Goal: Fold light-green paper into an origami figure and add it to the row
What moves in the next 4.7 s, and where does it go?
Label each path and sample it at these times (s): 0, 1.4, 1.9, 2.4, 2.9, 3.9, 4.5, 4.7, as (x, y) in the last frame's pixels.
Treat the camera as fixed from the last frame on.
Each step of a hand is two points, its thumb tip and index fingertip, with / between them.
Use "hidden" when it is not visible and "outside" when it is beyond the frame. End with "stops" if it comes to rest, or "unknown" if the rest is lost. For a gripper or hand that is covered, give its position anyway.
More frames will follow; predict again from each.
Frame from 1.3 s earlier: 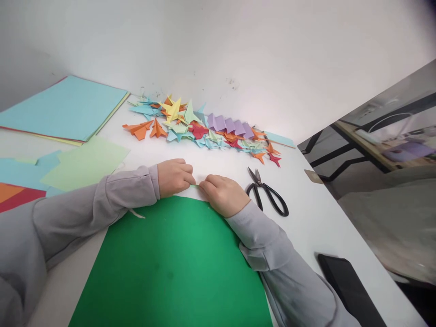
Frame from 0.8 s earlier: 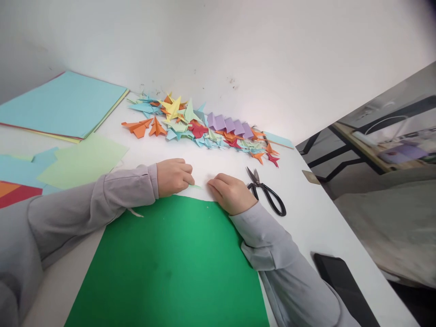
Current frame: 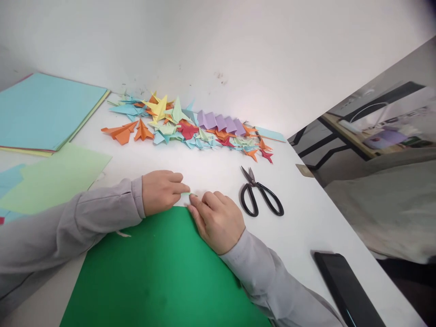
right hand: (190, 206)/(190, 197) (196, 202)/(194, 201) (199, 200)/(200, 211) (198, 201)/(195, 193) (196, 202)/(196, 195) (198, 200)/(200, 206) (193, 201)/(193, 194) (193, 201)/(195, 198)

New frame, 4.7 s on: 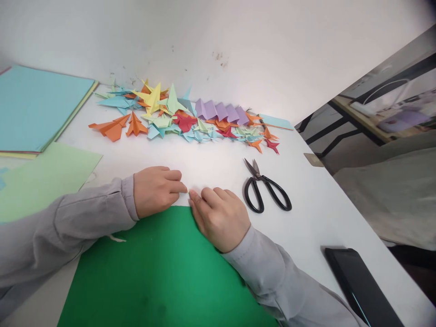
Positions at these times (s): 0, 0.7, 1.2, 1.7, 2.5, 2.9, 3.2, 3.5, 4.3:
small folded light-green paper: (188, 193) (188, 191) (189, 192) (189, 194) (186, 195) (180, 189) (178, 190) stops
left hand: (180, 193)/(172, 200) (182, 194)/(171, 202) (183, 195)/(171, 201) (182, 194)/(171, 201) (181, 195)/(170, 200) (176, 189)/(173, 192) (177, 190)/(172, 192) (173, 190)/(174, 192) (167, 187)/(173, 190)
right hand: (191, 200)/(194, 196) (191, 199)/(193, 195) (195, 199)/(195, 190) (194, 197)/(198, 202) (188, 199)/(188, 192) (184, 196)/(184, 193) (181, 194)/(183, 197) (180, 198)/(181, 196) (178, 196)/(181, 200)

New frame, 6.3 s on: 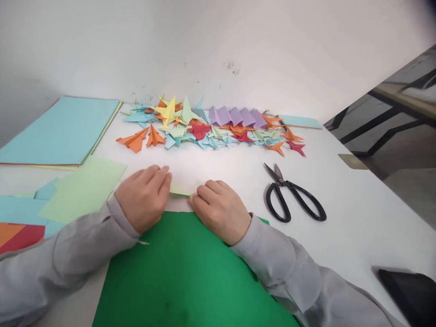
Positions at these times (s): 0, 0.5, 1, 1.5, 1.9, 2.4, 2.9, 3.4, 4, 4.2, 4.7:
small folded light-green paper: (180, 190) (180, 190) (189, 191) (191, 196) (191, 195) (174, 211) (173, 207) (175, 204) (177, 205) (177, 205) (177, 209)
left hand: (167, 191)/(176, 179) (194, 238)/(189, 201) (182, 207)/(190, 187) (189, 196)/(191, 193) (190, 197)/(189, 193) (187, 216)/(189, 212) (186, 217)/(186, 207) (187, 212)/(185, 207) (189, 215)/(186, 207) (190, 214)/(184, 208) (187, 205)/(186, 206)
right hand: (193, 199)/(199, 208) (195, 202)/(197, 211) (202, 197)/(201, 209) (198, 201)/(198, 205) (191, 201)/(195, 198) (183, 221)/(190, 220) (185, 215)/(188, 219) (187, 212)/(185, 214) (190, 211)/(191, 219) (190, 210)/(191, 217) (193, 209)/(190, 215)

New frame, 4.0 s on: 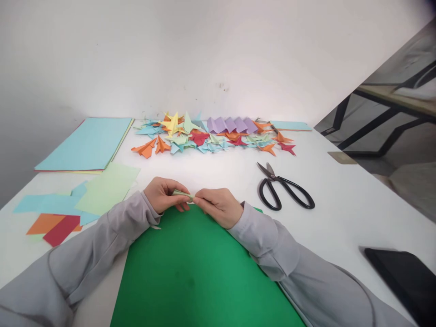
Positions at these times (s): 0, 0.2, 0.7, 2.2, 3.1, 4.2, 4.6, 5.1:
small folded light-green paper: (183, 195) (183, 196) (183, 199) (187, 197) (190, 200) (193, 200) stops

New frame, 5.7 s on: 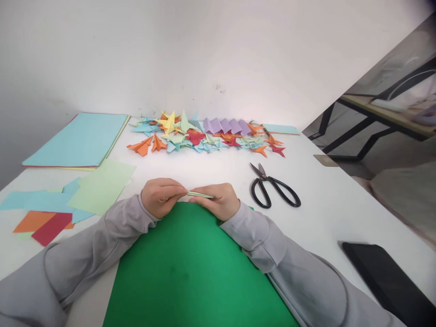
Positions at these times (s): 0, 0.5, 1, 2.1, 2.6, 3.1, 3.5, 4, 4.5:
small folded light-green paper: (198, 194) (192, 195) (199, 200) (195, 198) (193, 197) (194, 197) (196, 198) (192, 198) (193, 202)
left hand: (183, 193)/(189, 194) (186, 199)/(197, 193) (188, 199)/(193, 197) (189, 198)/(194, 197) (187, 197)/(193, 196) (186, 197)/(192, 195) (187, 196)/(192, 196) (189, 198)/(191, 200) (188, 201)/(190, 202)
right hand: (191, 200)/(187, 195) (193, 201)/(191, 201) (190, 207)/(191, 200) (190, 207)/(194, 204) (193, 202)/(194, 205) (192, 205)/(196, 205) (188, 210)/(196, 203) stops

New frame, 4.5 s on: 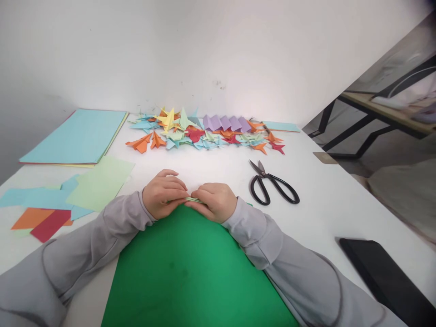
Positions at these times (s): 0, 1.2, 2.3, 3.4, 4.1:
small folded light-green paper: (192, 199) (187, 194) (187, 193) (187, 190) (192, 188)
left hand: (187, 198)/(189, 199) (185, 195)/(187, 197) (187, 194)/(187, 196) (184, 185)/(190, 181) (187, 194)/(194, 186)
right hand: (187, 205)/(194, 201) (188, 198)/(189, 196) (192, 195)/(191, 197) (197, 189)/(194, 195) (200, 184)/(197, 184)

